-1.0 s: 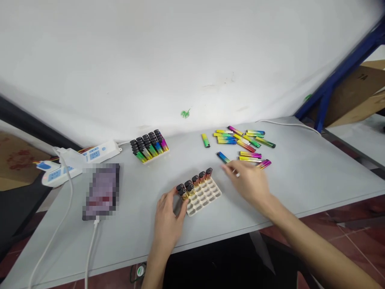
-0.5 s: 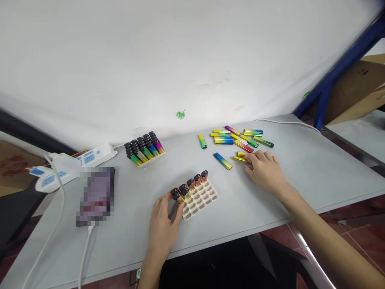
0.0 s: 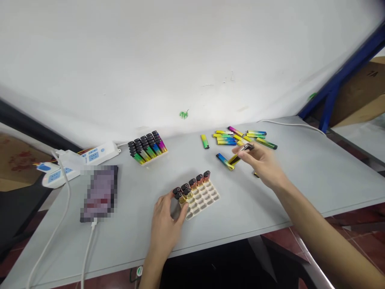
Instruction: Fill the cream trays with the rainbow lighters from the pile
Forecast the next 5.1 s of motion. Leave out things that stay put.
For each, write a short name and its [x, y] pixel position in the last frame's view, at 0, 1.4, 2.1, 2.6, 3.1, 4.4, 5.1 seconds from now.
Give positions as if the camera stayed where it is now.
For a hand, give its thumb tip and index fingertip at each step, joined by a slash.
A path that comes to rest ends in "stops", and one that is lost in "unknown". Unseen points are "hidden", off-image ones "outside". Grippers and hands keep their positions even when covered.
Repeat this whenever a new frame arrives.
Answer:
partly filled cream tray: [200, 198] [201, 207] stops
yellow-gold lighter: [239, 155] [225, 166] [231, 167] [230, 168] [210, 187] [194, 200] [193, 198]
yellow-gold lighter: [241, 140] [241, 140] [241, 140] [241, 140] [241, 140] [241, 139] [233, 133]
left hand: [184, 203]/[176, 192] [186, 206]/[184, 200] [186, 206]/[183, 200] [187, 206]/[184, 197] [187, 206]/[184, 197] [187, 209]/[179, 195] [184, 205]/[178, 196]
right hand: [238, 151]/[237, 153] [225, 156]/[221, 167] [228, 156]/[233, 176] [227, 156]/[229, 175] [213, 189]/[212, 184] [239, 138]/[239, 140] [233, 131]/[230, 136]

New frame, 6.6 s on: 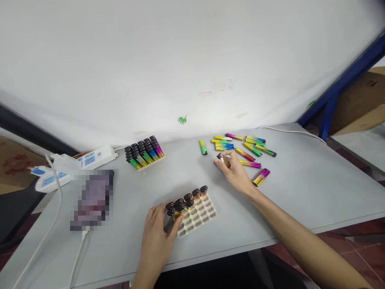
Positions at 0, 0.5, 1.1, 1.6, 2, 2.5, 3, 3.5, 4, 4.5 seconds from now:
yellow-gold lighter: [224, 160] [232, 165] [233, 165] [227, 168] [210, 197] [195, 206] [197, 204] stops
yellow-gold lighter: [223, 138] [223, 138] [223, 138] [223, 138] [223, 138] [223, 138] [223, 138] [228, 138] [235, 145] [221, 166]
right hand: [218, 159]/[220, 159] [233, 148]/[230, 171] [229, 152]/[232, 171] [227, 157]/[222, 169] [214, 198]/[213, 190] [201, 206]/[200, 197] [231, 137]/[225, 136] [232, 141]/[232, 140] [234, 140]/[233, 141] [221, 155]/[216, 163]

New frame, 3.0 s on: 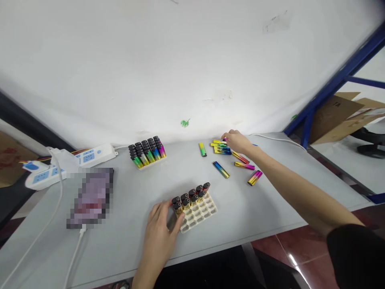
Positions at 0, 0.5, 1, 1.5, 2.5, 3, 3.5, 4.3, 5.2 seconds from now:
yellow-gold lighter: [220, 141] [226, 142] [235, 146] [223, 164] [227, 166] [215, 167] [214, 185] [209, 192] [204, 193]
left hand: [181, 212]/[174, 202] [180, 211]/[174, 203] [181, 212]/[174, 204] [180, 212]/[173, 204] [180, 211]/[173, 205] [181, 210]/[174, 206] [180, 210]/[173, 207] [180, 211]/[172, 208] [182, 221]/[166, 199]
right hand: [228, 141]/[223, 140] [229, 145]/[229, 144] [233, 142]/[232, 144] [222, 155]/[216, 162] [225, 158]/[229, 174] [214, 168]/[212, 172] [215, 186]/[216, 181] [209, 201]/[214, 189] [252, 156]/[255, 157]

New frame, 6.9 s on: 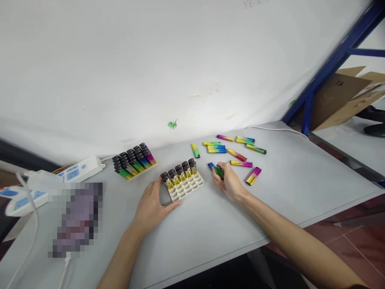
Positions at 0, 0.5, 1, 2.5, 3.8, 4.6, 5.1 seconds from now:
green-yellow lighter: [220, 172] [219, 172] [187, 187] [171, 188] stops
green-yellow lighter: [256, 149] [256, 149] [256, 149] [256, 150] [220, 169] [207, 176] [180, 187]
left hand: [178, 199]/[163, 177] [177, 199]/[164, 178] [178, 200]/[163, 177] [172, 191]/[167, 182] stops
right hand: [216, 163]/[221, 179] [215, 161]/[220, 179] [189, 190]/[192, 185] [260, 153]/[264, 151] [217, 158]/[222, 176] [207, 166]/[203, 181] [182, 190]/[182, 184]

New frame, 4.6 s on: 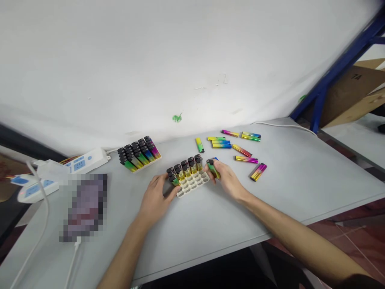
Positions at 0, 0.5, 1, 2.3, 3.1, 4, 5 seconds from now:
green-yellow lighter: [214, 169] [184, 180] [180, 180] [176, 182] stops
green-yellow lighter: [216, 139] [216, 139] [216, 139] [214, 138] [215, 163] [217, 171] [207, 169]
right hand: [213, 160]/[208, 174] [187, 183]/[187, 177] [185, 179]/[186, 179] [223, 138]/[222, 141] [207, 163]/[209, 162] [214, 160]/[222, 180] [206, 169]/[203, 176]

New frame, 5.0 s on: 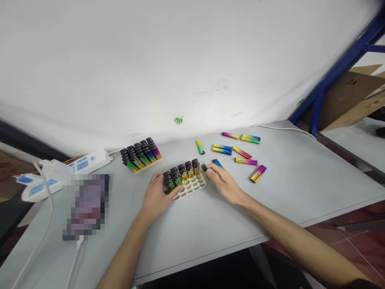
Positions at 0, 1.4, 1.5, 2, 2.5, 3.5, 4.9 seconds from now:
green-yellow lighter: [207, 169] [185, 177] stops
green-yellow lighter: [200, 147] [200, 147] [201, 145] [218, 161] [221, 162] [199, 167] [192, 172]
right hand: [206, 169]/[203, 177] [203, 149]/[208, 148] [204, 144]/[209, 145] [217, 147]/[214, 154] [217, 152]/[222, 169] [202, 167]/[203, 171] [253, 138]/[250, 138]

